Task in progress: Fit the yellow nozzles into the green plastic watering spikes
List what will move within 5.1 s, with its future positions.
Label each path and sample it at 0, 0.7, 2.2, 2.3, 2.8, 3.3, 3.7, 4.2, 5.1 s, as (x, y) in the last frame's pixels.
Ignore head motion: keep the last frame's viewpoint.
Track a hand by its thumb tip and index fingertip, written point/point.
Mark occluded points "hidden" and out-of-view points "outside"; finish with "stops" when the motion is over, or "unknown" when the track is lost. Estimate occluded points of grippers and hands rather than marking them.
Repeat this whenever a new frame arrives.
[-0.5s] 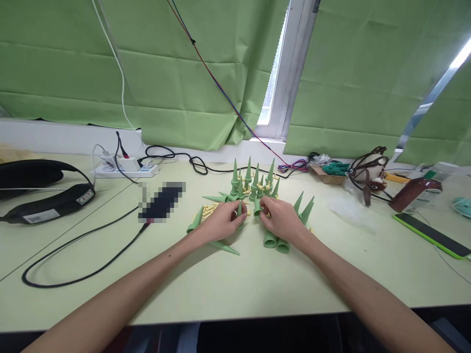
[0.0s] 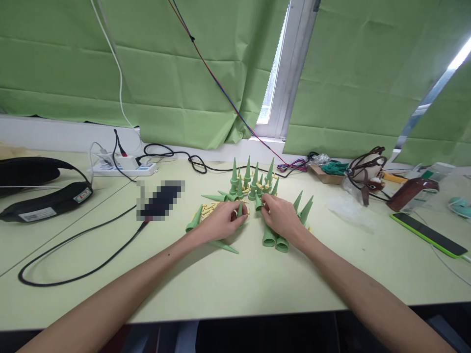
right hand: (266, 207)/(263, 207) (261, 207)/(264, 207) (259, 213)/(265, 205) (263, 213)/(266, 205) (269, 211)/(266, 205) (265, 212)/(262, 205) (259, 207)/(255, 204) (257, 210)/(250, 205) (254, 204)/(247, 201)

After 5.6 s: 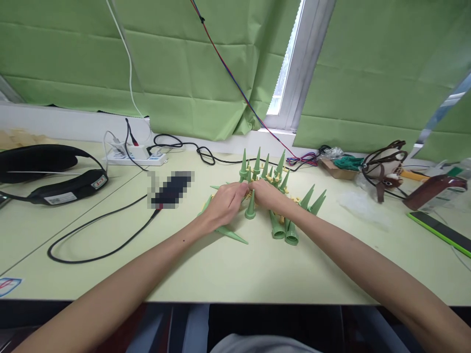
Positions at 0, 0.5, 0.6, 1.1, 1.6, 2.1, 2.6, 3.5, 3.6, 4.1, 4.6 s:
left hand: (246, 183)/(248, 200) (249, 186)/(250, 205) (250, 187)/(249, 206) (253, 191)/(242, 206) (256, 196)/(248, 208) (257, 203)/(252, 205) (257, 205)/(260, 201) (254, 198)/(255, 201) (254, 197)/(255, 198) (257, 198)/(255, 187) (255, 204)/(248, 210)
right hand: (260, 194)/(251, 197) (258, 197)/(252, 200) (256, 197)/(252, 200) (253, 199)/(252, 201) (255, 191)/(253, 195) (262, 198)/(259, 200) (266, 196)/(262, 204) (263, 200)/(260, 199) (264, 199)/(262, 201) (263, 199)/(263, 204) (263, 203)/(263, 207)

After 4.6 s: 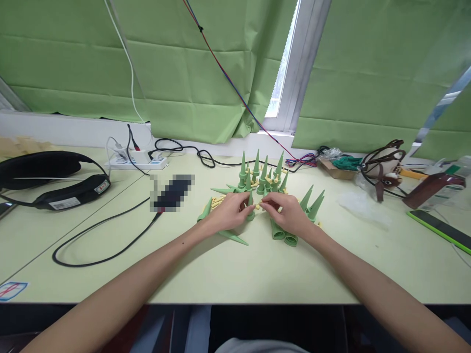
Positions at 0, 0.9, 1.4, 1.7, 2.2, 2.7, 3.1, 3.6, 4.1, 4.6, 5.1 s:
green plastic watering spike: (250, 206) (253, 197) (254, 196) (256, 199) (255, 203) (256, 206) (259, 202) (263, 196) (266, 201) (263, 197) (262, 199)
small yellow nozzle: (259, 205) (259, 201) (259, 200) (260, 202) (260, 203) (261, 202) (263, 198) stops
left hand: (255, 206)/(249, 211) (259, 198)/(256, 203) (260, 200)/(256, 204) (259, 203)/(257, 205) (258, 208)/(258, 210) (256, 213)/(263, 210) (251, 216)/(265, 210) (251, 195)/(252, 196) (262, 199)/(252, 210) (261, 205)/(257, 203) (251, 203)/(258, 199)
right hand: (263, 204)/(263, 208) (263, 205)/(262, 209) (263, 204)/(263, 210) (264, 204)/(264, 210) (263, 204)/(263, 211) (263, 202)/(264, 210) (262, 198)/(266, 208) (266, 192)/(270, 202) (269, 192)/(271, 201) (267, 193)/(271, 204) (266, 194)/(269, 205)

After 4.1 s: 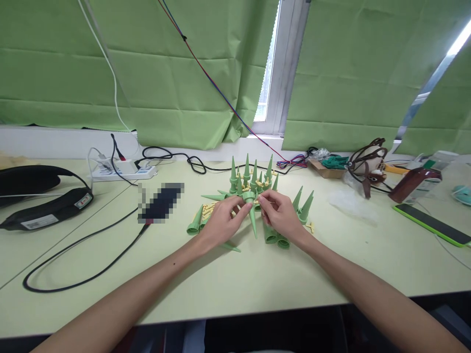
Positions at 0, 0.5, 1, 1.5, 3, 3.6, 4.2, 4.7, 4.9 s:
left hand: (252, 204)/(243, 216) (252, 211)/(248, 208) (242, 210)/(249, 204) (244, 196)/(243, 214) (249, 210)/(253, 206) (249, 202)/(247, 217) (254, 204)/(247, 217) (254, 213)/(252, 206) (249, 210)/(252, 206)

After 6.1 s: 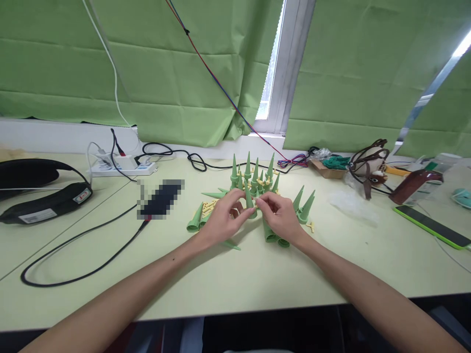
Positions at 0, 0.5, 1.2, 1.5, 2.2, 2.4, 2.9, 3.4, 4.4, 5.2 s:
green plastic watering spike: (249, 202) (251, 203) (254, 206) (256, 209) (252, 205) (252, 204) (252, 206) (253, 209) (250, 201) (248, 200)
left hand: (256, 208)/(251, 206) (252, 209)/(252, 201) (252, 199)/(249, 217) (256, 205)/(249, 213) (250, 209)/(252, 204) (251, 208)/(250, 201) (250, 196)/(251, 216) (253, 201)/(251, 214) (256, 209)/(253, 203) (253, 205)/(251, 199)

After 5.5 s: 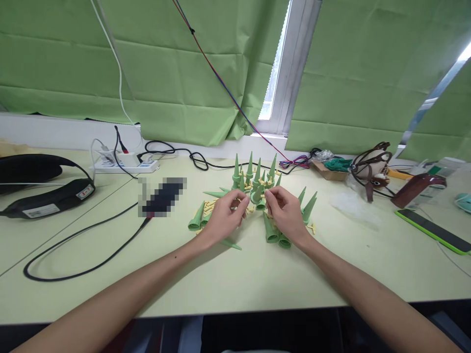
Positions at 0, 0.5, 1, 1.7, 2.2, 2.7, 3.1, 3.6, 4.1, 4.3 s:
green plastic watering spike: (255, 197) (257, 200) (258, 204) (254, 203) (253, 203) (255, 203) (255, 207) (252, 200) stops
left hand: (252, 198)/(249, 206) (252, 197)/(256, 219) (255, 200)/(256, 216) (256, 209)/(254, 201) (252, 209)/(254, 201) (254, 196)/(253, 216) (256, 198)/(254, 215) (259, 207)/(254, 212) (259, 209)/(255, 208) (257, 210)/(256, 208)
right hand: (267, 192)/(266, 201) (264, 196)/(262, 202) (263, 197)/(263, 204) (261, 198)/(264, 208) (261, 198)/(263, 209) (263, 196)/(263, 205) (263, 197)/(263, 206) (261, 199)/(261, 207) stops

